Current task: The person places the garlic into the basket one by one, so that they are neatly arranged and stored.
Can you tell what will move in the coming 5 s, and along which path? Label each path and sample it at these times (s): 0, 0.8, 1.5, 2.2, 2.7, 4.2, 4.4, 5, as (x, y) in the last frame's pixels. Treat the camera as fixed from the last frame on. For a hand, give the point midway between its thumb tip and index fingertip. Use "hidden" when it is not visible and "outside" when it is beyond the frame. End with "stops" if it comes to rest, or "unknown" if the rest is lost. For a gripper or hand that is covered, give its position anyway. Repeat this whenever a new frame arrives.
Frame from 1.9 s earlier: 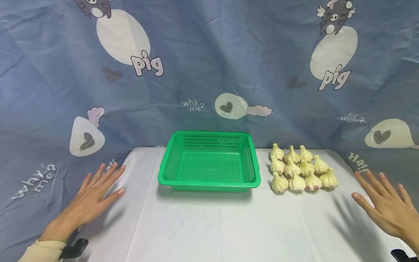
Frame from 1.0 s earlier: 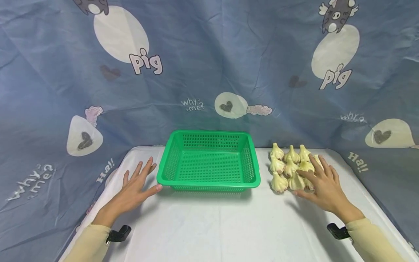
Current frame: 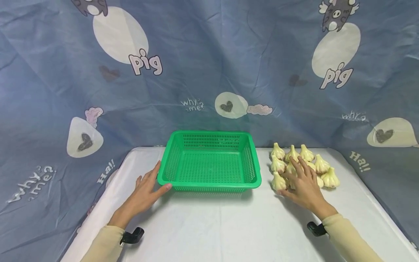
garlic bulb: (279, 183) (279, 183) (278, 176) (274, 162) (267, 153) (219, 136) (213, 134) (198, 143)
right hand: (275, 183) (275, 185) (274, 178) (271, 165) (264, 154) (217, 140) (211, 139) (196, 146)

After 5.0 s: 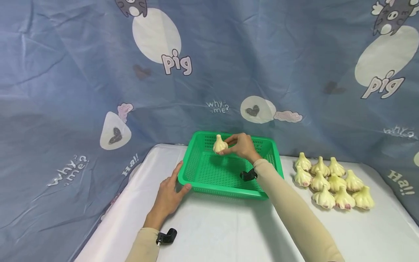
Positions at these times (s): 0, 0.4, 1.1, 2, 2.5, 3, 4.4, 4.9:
garlic bulb: (220, 146) (215, 148) (210, 151) (208, 153) stops
right hand: (218, 148) (212, 151) (208, 154) (205, 155) (205, 155) (205, 155) (265, 147) (287, 160)

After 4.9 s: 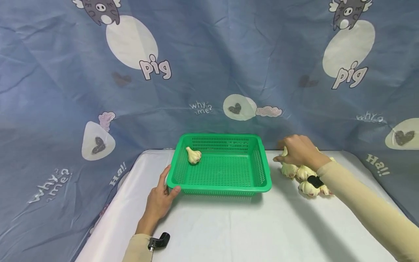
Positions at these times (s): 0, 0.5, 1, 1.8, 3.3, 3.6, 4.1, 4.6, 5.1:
garlic bulb: (308, 189) (308, 189) (308, 189) (306, 187) (294, 164) (281, 152) (264, 144) (250, 140) (237, 142)
right hand: (271, 154) (297, 173) (306, 187) (303, 189) (292, 166) (278, 155) (261, 148) (248, 142) (235, 144)

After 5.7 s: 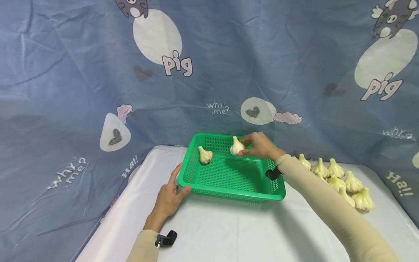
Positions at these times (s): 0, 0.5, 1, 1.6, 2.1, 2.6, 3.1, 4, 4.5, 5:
garlic bulb: (237, 147) (230, 149) (227, 152) (223, 155) stops
right hand: (234, 149) (228, 151) (224, 153) (220, 156) (220, 156) (221, 156) (222, 156) (253, 143) (285, 151) (308, 167)

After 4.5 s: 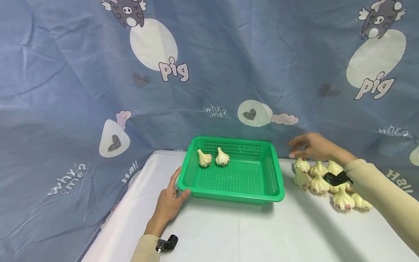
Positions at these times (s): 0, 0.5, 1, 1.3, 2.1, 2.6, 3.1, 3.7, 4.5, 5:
garlic bulb: (343, 200) (343, 200) (343, 200) (343, 200) (343, 199) (342, 200) (340, 200) (339, 201) (339, 201) (334, 186)
right hand: (282, 152) (305, 167) (335, 187) (344, 195) (343, 200) (340, 200) (337, 201) (336, 203) (335, 202) (330, 188)

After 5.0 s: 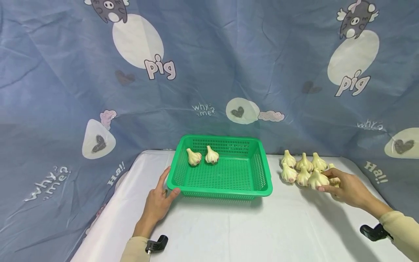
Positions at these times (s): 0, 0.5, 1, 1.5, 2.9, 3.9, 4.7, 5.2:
garlic bulb: (318, 180) (305, 169) (290, 161) (278, 154) (238, 146) (229, 154) (227, 157) (227, 158)
right hand: (315, 182) (301, 170) (287, 162) (274, 155) (235, 148) (226, 156) stops

